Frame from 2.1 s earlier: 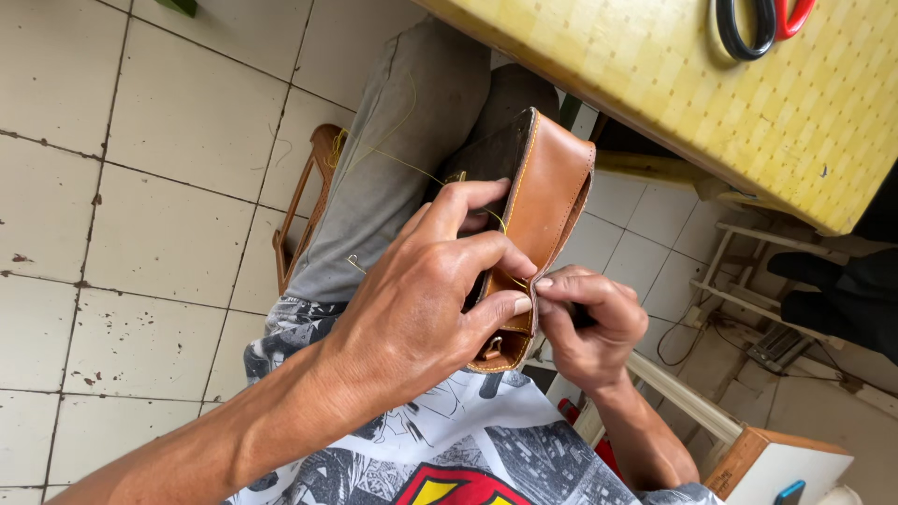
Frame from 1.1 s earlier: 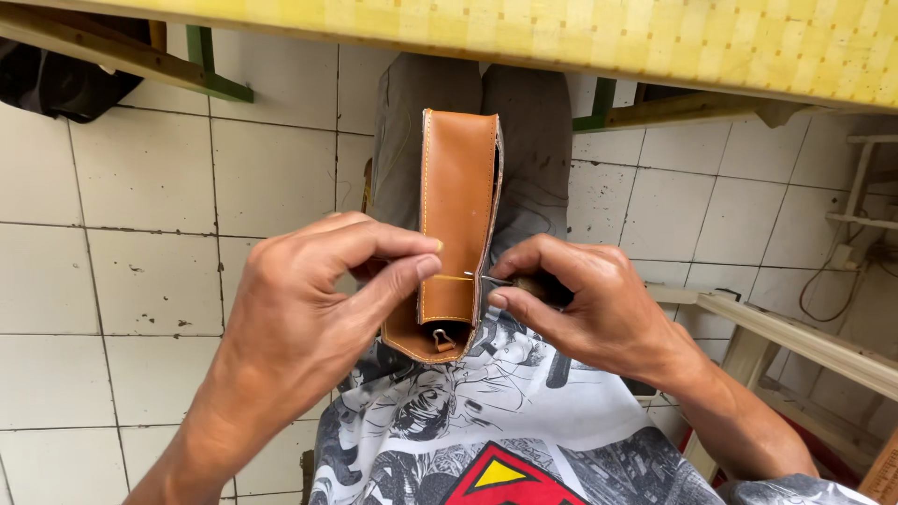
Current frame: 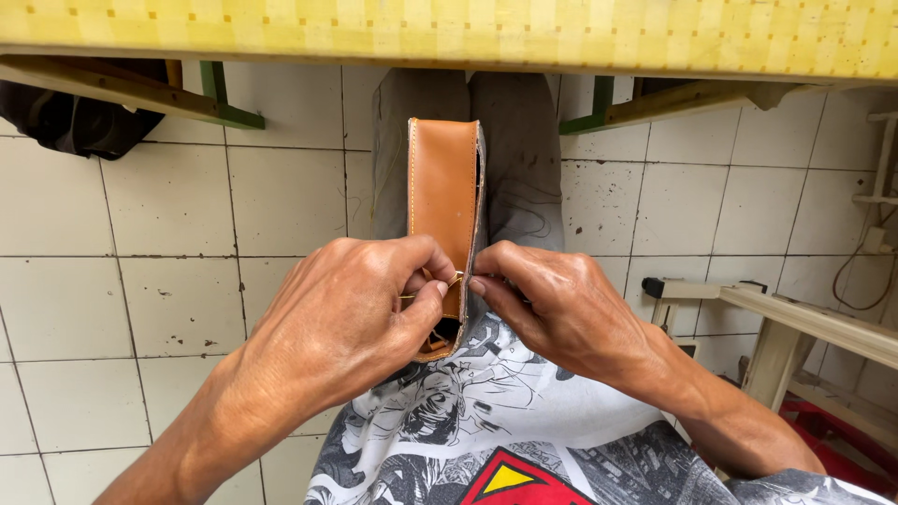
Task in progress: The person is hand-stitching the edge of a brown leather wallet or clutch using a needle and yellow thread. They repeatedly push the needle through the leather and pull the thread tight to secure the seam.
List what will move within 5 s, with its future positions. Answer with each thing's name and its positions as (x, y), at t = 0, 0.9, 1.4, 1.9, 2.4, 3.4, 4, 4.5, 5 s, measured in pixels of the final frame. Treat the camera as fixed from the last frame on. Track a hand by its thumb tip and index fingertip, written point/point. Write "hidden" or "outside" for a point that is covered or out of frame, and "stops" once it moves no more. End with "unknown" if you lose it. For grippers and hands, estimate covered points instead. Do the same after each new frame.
brown leather clutch bag: (445, 227) (436, 215) (431, 220) (425, 223) (426, 223) (435, 219) stops
stitching awl needle: (469, 276) (470, 262) (478, 267) (486, 270) (456, 265) (479, 272) (454, 273) hidden hidden
yellow thread: (456, 276) (445, 265) (445, 256) (418, 263) (420, 265) (454, 264) (436, 269) (439, 262) (389, 249)
left hand: (416, 289)/(436, 293) (415, 275)/(428, 268) (379, 253)/(402, 248) (366, 257)/(387, 248) (374, 258)/(395, 248) (415, 253)/(417, 256) (413, 261)/(411, 260) (389, 252)/(388, 253) (305, 227)/(306, 224)
right hand: (476, 284)/(486, 282) (464, 278)/(474, 289) (499, 246)/(482, 268) (495, 272)/(482, 264) (457, 262)/(448, 251) (492, 250)/(494, 258) (458, 270)/(458, 260) (698, 156)/(684, 149) unknown

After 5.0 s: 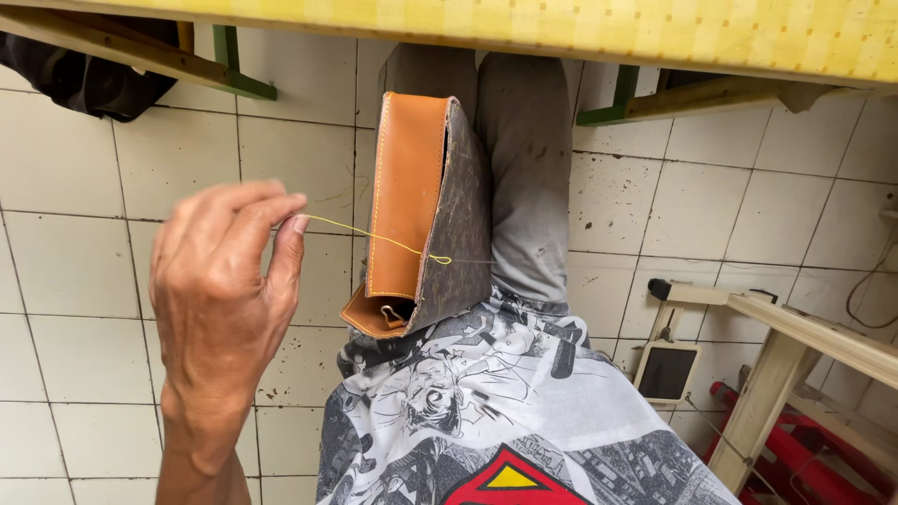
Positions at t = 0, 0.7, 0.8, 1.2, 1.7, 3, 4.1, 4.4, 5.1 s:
brown leather clutch bag: (428, 213) (428, 213) (428, 213) (426, 211) (409, 207) (401, 207) stops
stitching awl needle: hidden (461, 251) (469, 253) (468, 249) (424, 251) (389, 235) (355, 240) stops
yellow thread: (382, 238) (424, 268) (444, 256) (406, 257) (362, 243) (319, 232) stops
left hand: (297, 209)/(299, 207) (388, 312)/(366, 326) (367, 311)/(358, 335) (392, 253)/(383, 239) (353, 237)/(332, 274) (326, 260)/(338, 206) stops

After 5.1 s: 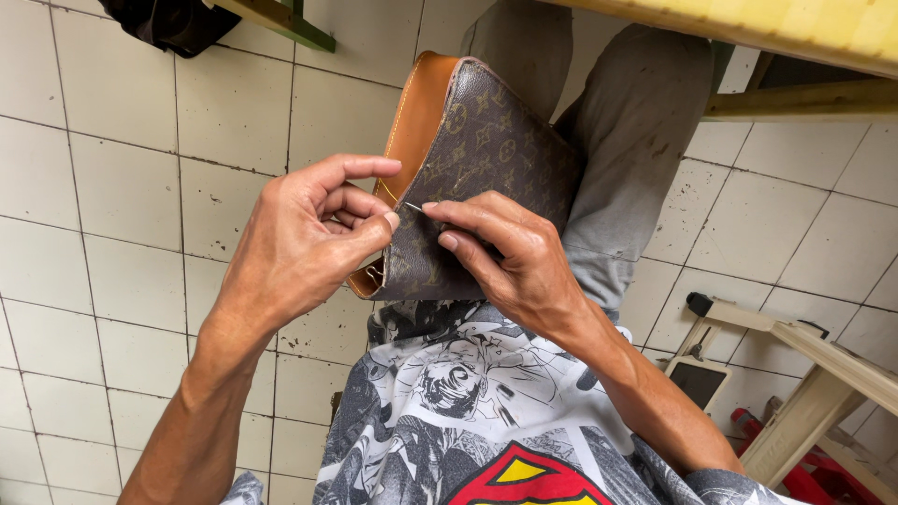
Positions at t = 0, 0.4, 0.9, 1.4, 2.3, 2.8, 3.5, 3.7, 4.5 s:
brown leather clutch bag: (469, 174) (473, 178) (499, 200) (572, 214) (573, 216) (557, 209) (551, 205) (546, 198) (518, 200)
stitching awl needle: (417, 208) (439, 220) (545, 259) (641, 291) (636, 291) (620, 279) (606, 276) (593, 265) (542, 250)
yellow thread: (389, 191) (517, 275) (517, 275) (517, 275) (517, 275) (517, 275) (517, 275) (517, 275) (529, 249)
left hand: (385, 224)/(402, 172) (398, 222)/(415, 178) (497, 263)/(515, 218) (582, 300)/(587, 262) (588, 297)/(592, 279) (574, 289)/(575, 272) (563, 285)/(565, 268) (554, 281)/(553, 262) (449, 233)/(475, 242)
right hand: (447, 236)/(429, 208) (468, 250)/(452, 220) (562, 277)/(555, 261) (647, 300)/(646, 290) (644, 297)/(644, 291) (629, 288)/(626, 282) (609, 285)/(616, 278) (598, 280)/(608, 273) (550, 266)/(560, 261)

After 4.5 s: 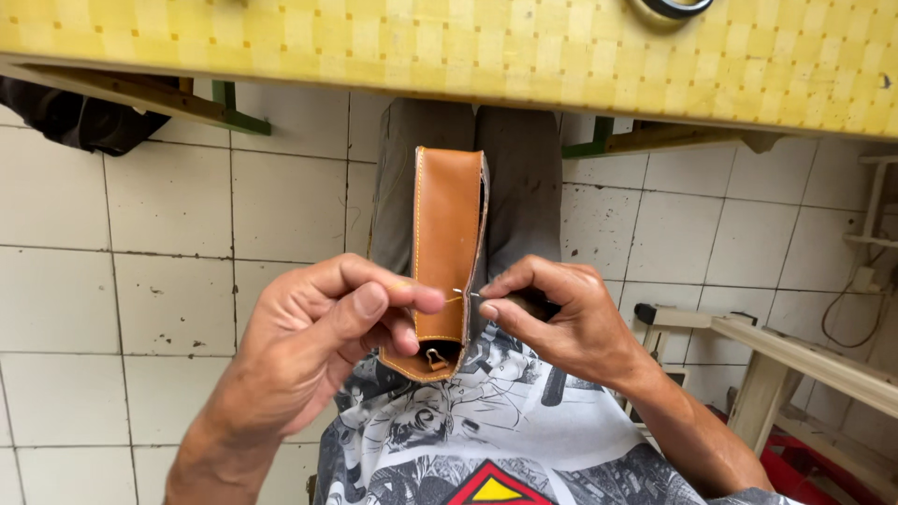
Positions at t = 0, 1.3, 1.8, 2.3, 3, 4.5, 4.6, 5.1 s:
brown leather clutch bag: (446, 255) (456, 258) (436, 251) (433, 244) (421, 243) (426, 218) stops
stitching awl needle: (474, 295) (480, 298) (473, 277) (446, 275) (442, 267) (426, 255) stops
yellow thread: (452, 299) (462, 304) (444, 286) (419, 279) (397, 272) (399, 248) stops
left hand: (384, 297)/(409, 300) (431, 302)/(439, 307) (417, 291)/(432, 299) (388, 279)/(404, 270) (327, 260)/(350, 254) (326, 242)/(347, 230) stops
right hand: (483, 307)/(491, 302) (487, 306)/(495, 303) (462, 290)/(481, 290) (451, 292)/(455, 304) (444, 271)/(430, 287) (435, 260)/(440, 254) stops

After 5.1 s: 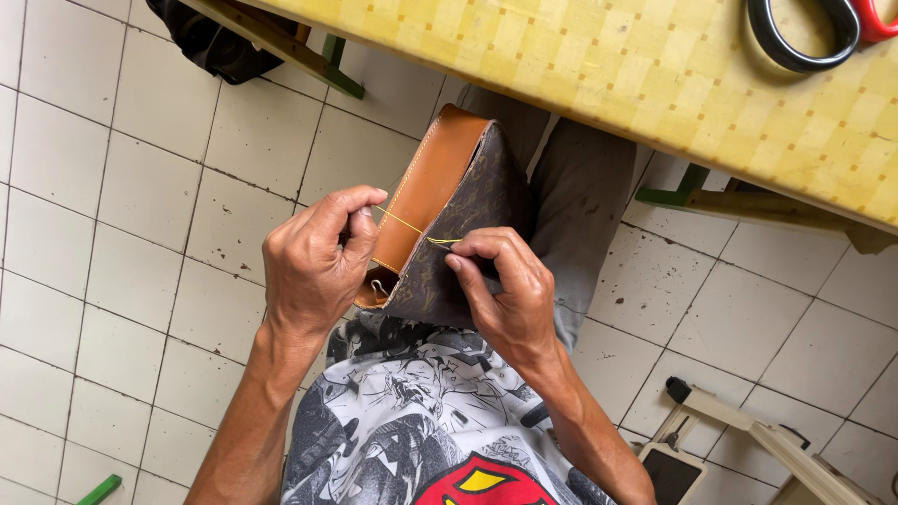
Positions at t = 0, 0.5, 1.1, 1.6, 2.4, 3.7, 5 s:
stitching awl needle: (445, 247) (445, 242) (443, 254) (449, 253) hidden (477, 255) hidden
yellow thread: (417, 231) (417, 230) (417, 231) (418, 230) (416, 232) (450, 246) (401, 236)
left hand: (356, 207)/(381, 203) (357, 205)/(380, 200) (358, 203)/(382, 198) (359, 205)/(382, 199) (342, 214)/(360, 231) (434, 229)/(431, 217) (320, 180)/(284, 145)
right hand: (451, 255)/(457, 251) (449, 249)/(455, 245) (446, 258)/(451, 255) (450, 257)/(459, 254) (835, 368)/(831, 375) (480, 265)/(475, 254) (449, 197)/(466, 201)

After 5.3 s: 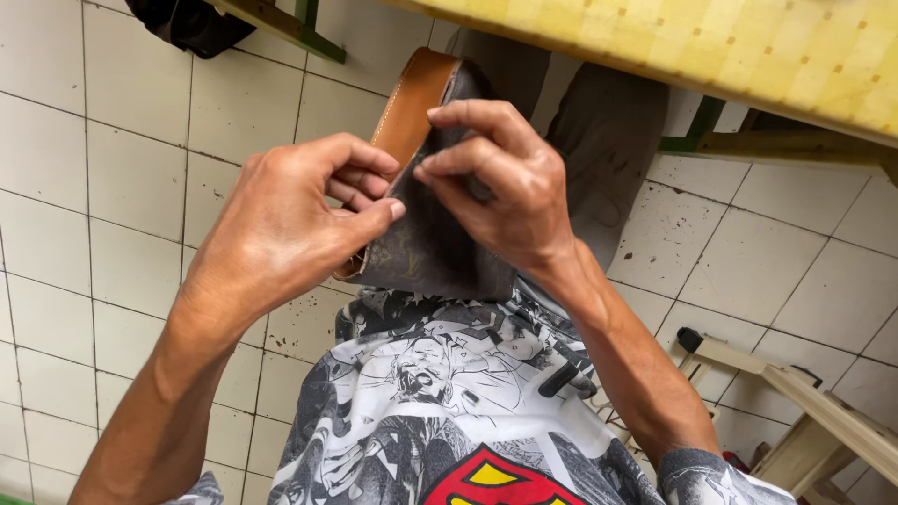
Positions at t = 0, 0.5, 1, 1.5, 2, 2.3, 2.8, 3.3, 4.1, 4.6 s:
brown leather clutch bag: (438, 196) (427, 194) (439, 198) (444, 191) (439, 187) (438, 190) (418, 197) (538, 224) (555, 229) (543, 223)
stitching awl needle: hidden hidden (519, 226) (380, 206) (376, 203) (387, 212) (435, 237) (611, 313) (630, 319) (615, 307)
left hand: (406, 215)/(402, 182) (366, 215)/(368, 180) (364, 204)/(356, 179) (365, 208)/(353, 184) (364, 208)/(357, 186) (375, 223)/(383, 184) (392, 248)/(418, 187) (546, 312)/(563, 262) (577, 321)/(575, 297) (552, 301)/(562, 286)
right hand: (422, 172)/(437, 174) (682, 353)/(719, 325) (529, 259)/(530, 203) (405, 247)/(390, 208) (401, 242)/(388, 207) (413, 250)/(399, 215) (460, 276)/(449, 247) (615, 328)/(614, 313) (638, 334)/(636, 321) (627, 324)/(619, 312)

